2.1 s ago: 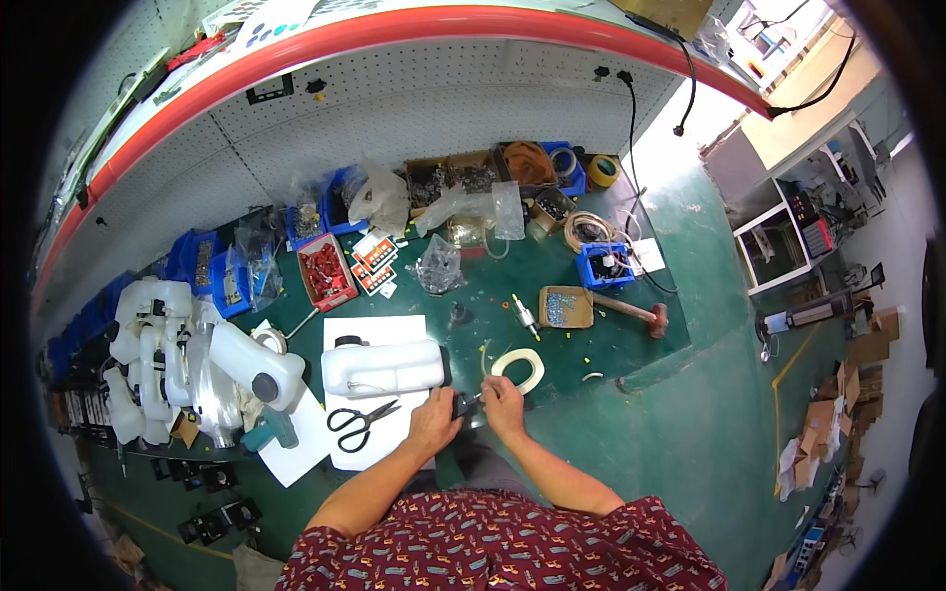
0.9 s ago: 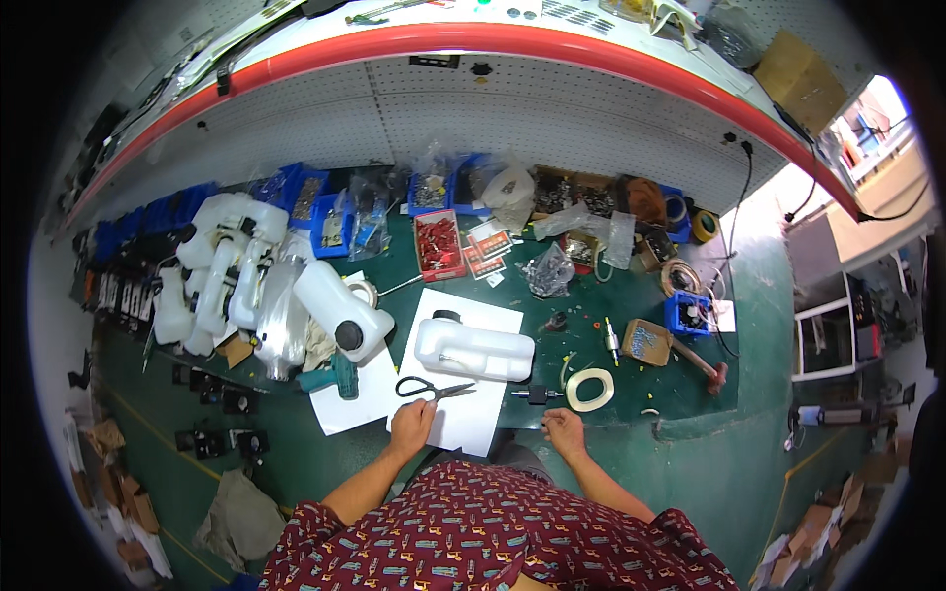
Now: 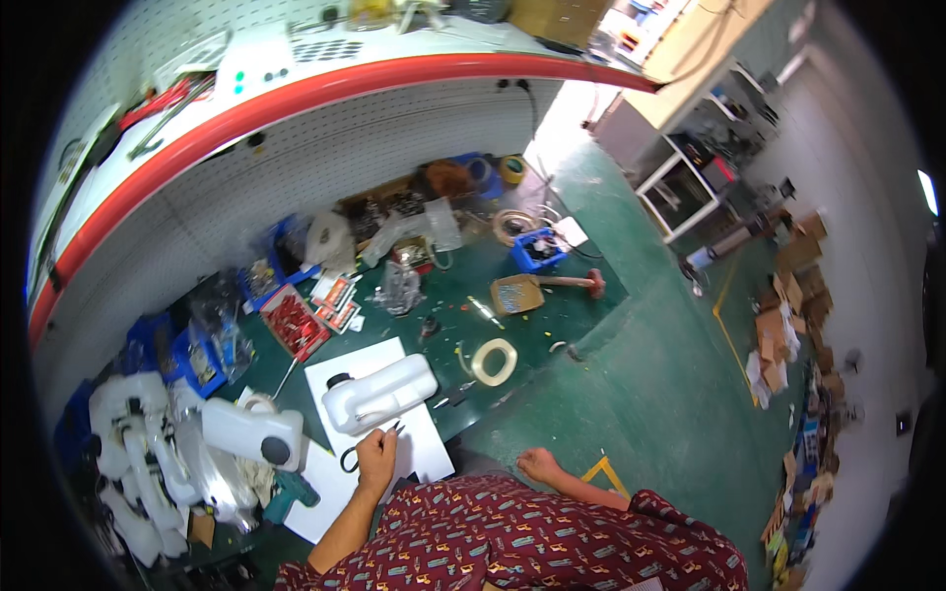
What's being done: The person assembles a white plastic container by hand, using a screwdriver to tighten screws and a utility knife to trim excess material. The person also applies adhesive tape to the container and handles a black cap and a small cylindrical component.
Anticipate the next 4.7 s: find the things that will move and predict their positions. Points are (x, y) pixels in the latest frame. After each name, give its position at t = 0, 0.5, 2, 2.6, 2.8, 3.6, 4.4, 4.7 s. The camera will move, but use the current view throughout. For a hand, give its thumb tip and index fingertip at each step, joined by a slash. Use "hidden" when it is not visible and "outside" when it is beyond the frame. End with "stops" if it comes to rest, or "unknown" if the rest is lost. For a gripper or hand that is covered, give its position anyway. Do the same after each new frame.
white double-sided tape roll: (259, 405) (259, 405) (315, 394) (401, 423) (423, 429) (394, 459) (319, 434) (319, 434)
strip of white tape with red print: hidden hidden hidden hidden hidden (425, 446) (424, 425) (418, 425)
left hand: (393, 431)/(387, 449) (341, 461)/(348, 475) (297, 389)/(295, 363) (428, 445)/(420, 427) (444, 450)/(435, 439) (414, 460)/(409, 472) (400, 433)/(413, 432) (399, 418)/(407, 428)
right hand: (517, 463)/(518, 466) (511, 440)/(515, 445) (399, 399)/(396, 382) (423, 410)/(419, 405) (445, 411)/(442, 410) (439, 437)/(438, 431) (450, 425)/(440, 420) (449, 437)/(430, 437)

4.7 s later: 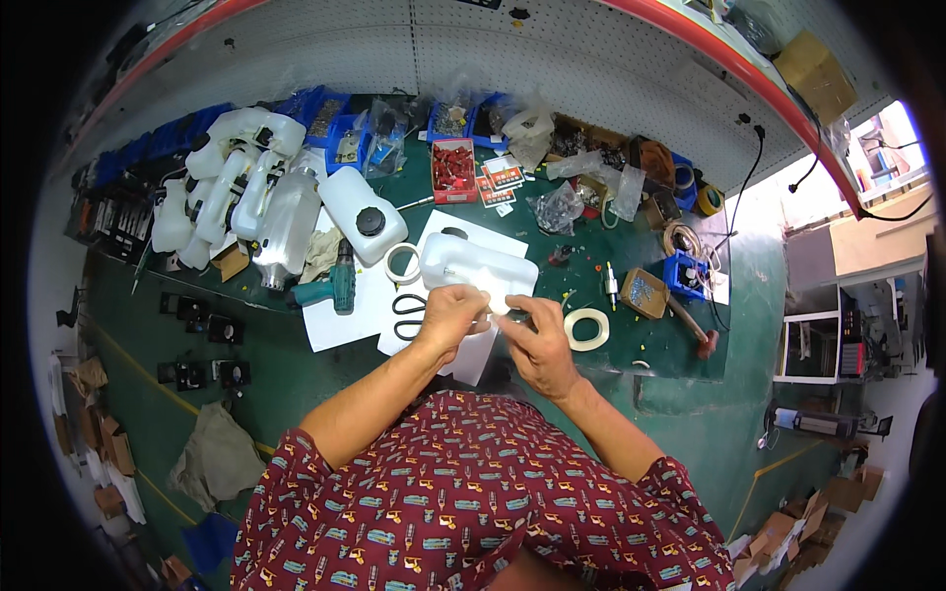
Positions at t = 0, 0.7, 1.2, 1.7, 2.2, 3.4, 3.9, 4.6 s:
strip of white tape with red print: (497, 306) (534, 296) (532, 303) (532, 305) (513, 317) (499, 289) stops
left hand: (485, 292)/(484, 305) (520, 298)/(516, 305) (522, 305)/(521, 313) (521, 311)/(520, 320) (507, 326)/(505, 333) (499, 301)/(502, 303) stops
right hand: (514, 335)/(500, 316) (536, 316)/(535, 310) (533, 314)/(536, 313) (528, 321)/(532, 316) (532, 332)/(535, 321) (518, 286)/(511, 265) (507, 287)/(510, 264) (505, 289)/(508, 261)

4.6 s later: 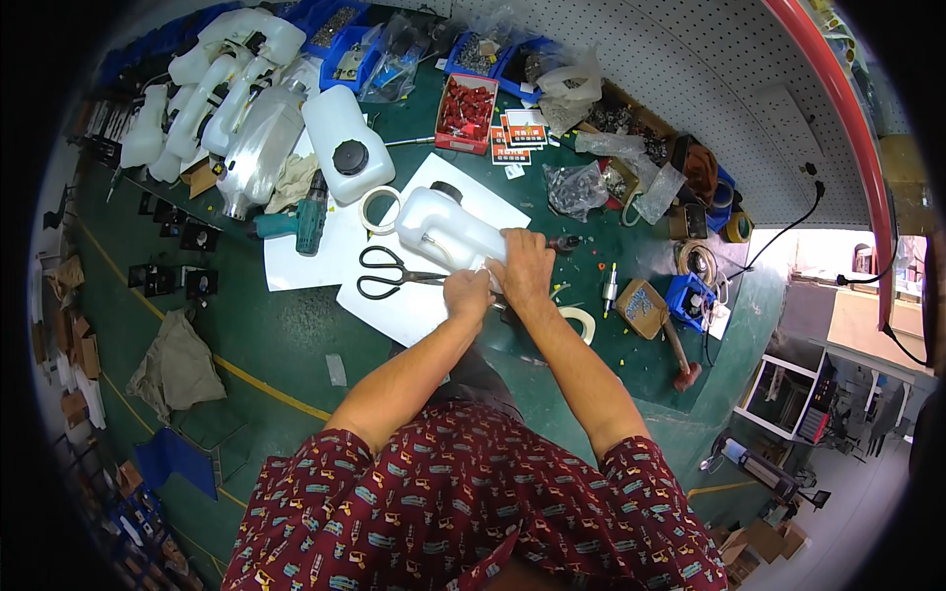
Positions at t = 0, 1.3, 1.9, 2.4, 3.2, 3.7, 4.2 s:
left hand: (487, 269)/(485, 281) (416, 305)/(415, 310) (414, 254)/(430, 235) (436, 256)/(446, 250) (449, 249)/(452, 244) stops
right hand: (492, 264)/(503, 233) (511, 316)/(527, 288) (510, 318)/(532, 300) (531, 289)/(554, 278) (488, 285)/(499, 261) stops

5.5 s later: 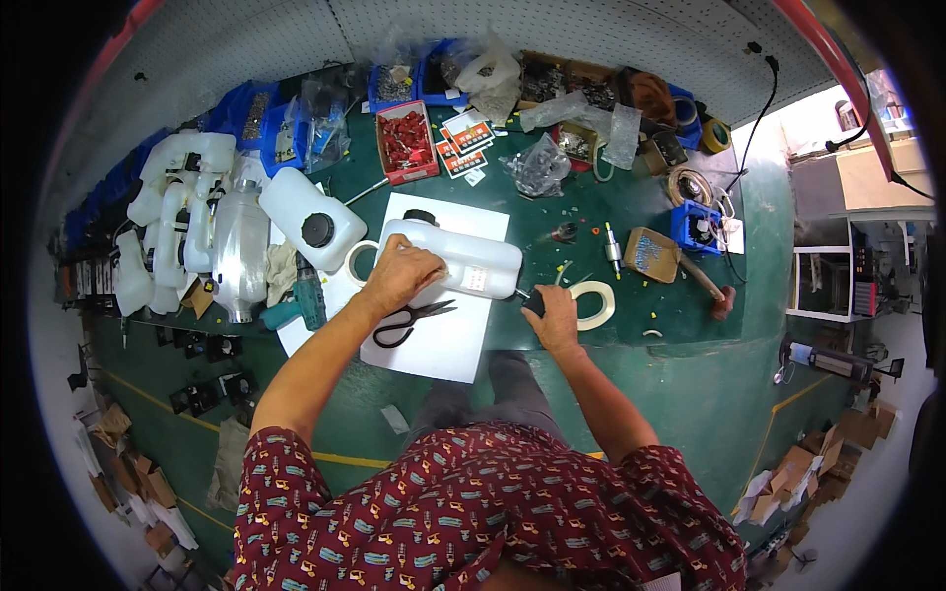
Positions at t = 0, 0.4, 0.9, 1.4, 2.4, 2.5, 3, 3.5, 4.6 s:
black component with metal stem: (534, 303) (488, 291) (485, 288) (485, 287) (477, 292) (479, 291) (478, 295) (471, 300) (476, 283)
left hand: (439, 274)/(436, 273) (438, 279)/(440, 276) (442, 278)/(443, 275) (442, 278)/(443, 276) (441, 285)/(443, 282) (438, 286)/(443, 283) (424, 286)/(434, 286) (425, 295)/(428, 295) (425, 278)/(433, 274)
right hand: (526, 309)/(540, 287) (479, 305)/(487, 274) (475, 301)/(481, 272) (476, 301)/(479, 271) (471, 303)/(472, 275) (473, 305)/(473, 275) (470, 311)/(472, 279) (463, 313)/(466, 286) (468, 297)/(471, 275)

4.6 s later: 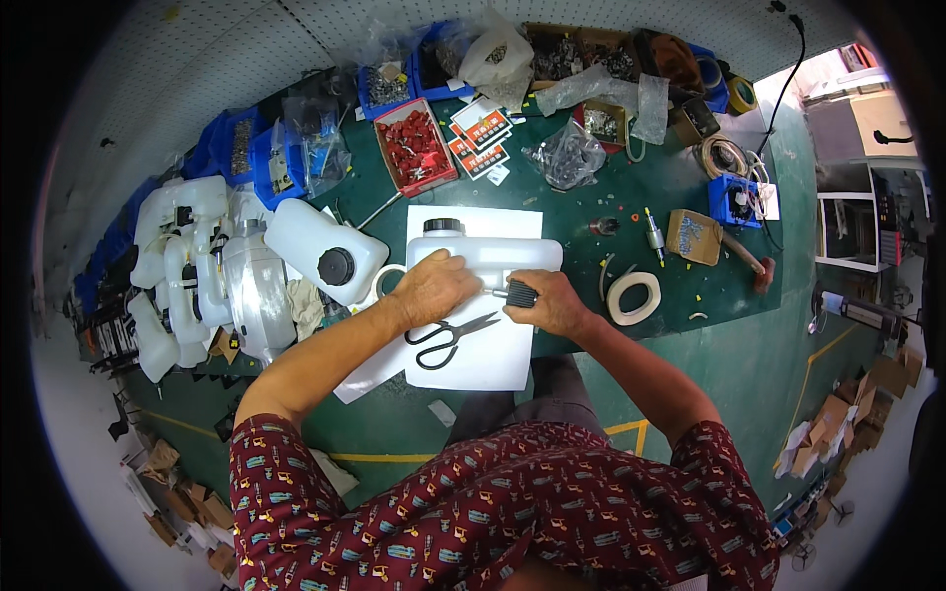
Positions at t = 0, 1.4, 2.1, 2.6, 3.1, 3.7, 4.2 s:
black component with metal stem: (519, 294) (521, 296) (523, 275) (515, 277) stops
pale yellow tape roll: (633, 298) (633, 298) (633, 298) (636, 295) (633, 303) (548, 342) (530, 341)
left hand: (463, 293)/(470, 288) (474, 294)/(487, 277) (512, 283)/(491, 225) (499, 280)/(480, 227) (560, 330)/(551, 310) (557, 365)/(545, 355) (532, 352)/(535, 362)
right hand: (512, 311)/(512, 285) (524, 310)/(518, 277) (524, 291)/(532, 247) (597, 318)/(611, 294) (610, 334)/(619, 316) (561, 306)/(557, 305) (531, 318)/(532, 312)

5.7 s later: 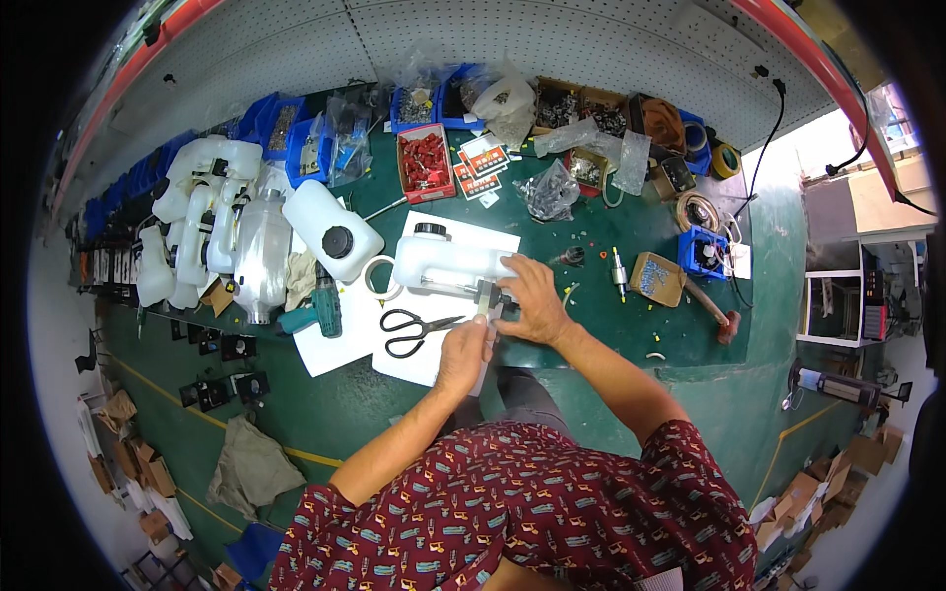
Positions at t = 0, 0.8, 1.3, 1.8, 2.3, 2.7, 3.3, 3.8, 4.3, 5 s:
white plastic tank with black cap: (457, 270) (459, 265) (456, 265) (454, 264) (453, 265) (454, 261) (459, 252) (439, 255) (432, 377) (458, 275)
black component with metal stem: (489, 293) (496, 286) (491, 285) (490, 284) (492, 285) (494, 281) (499, 264) (500, 265) (496, 383) (497, 296)
pale yellow tape roll: (483, 352) (484, 342) (482, 344) (480, 338) (479, 340) (487, 333) (476, 336) (472, 341) (483, 254) (509, 258)
left hand: (479, 317)/(492, 342) (484, 330)/(490, 353) (483, 321)/(486, 348) (487, 297)/(492, 322) (491, 305)/(495, 319) (493, 295)/(503, 310) (484, 304)/(493, 319) (486, 317)/(495, 328) (487, 242)/(499, 246) (503, 233)/(511, 259)
right hand: (504, 314)/(502, 277) (500, 301)/(502, 274) (502, 301)/(492, 269) (498, 302)/(492, 269) (493, 303)/(496, 246) (493, 298)/(496, 241) (493, 283)/(507, 228) (496, 296)/(502, 222) (505, 394)/(484, 329) (490, 314)/(507, 260)

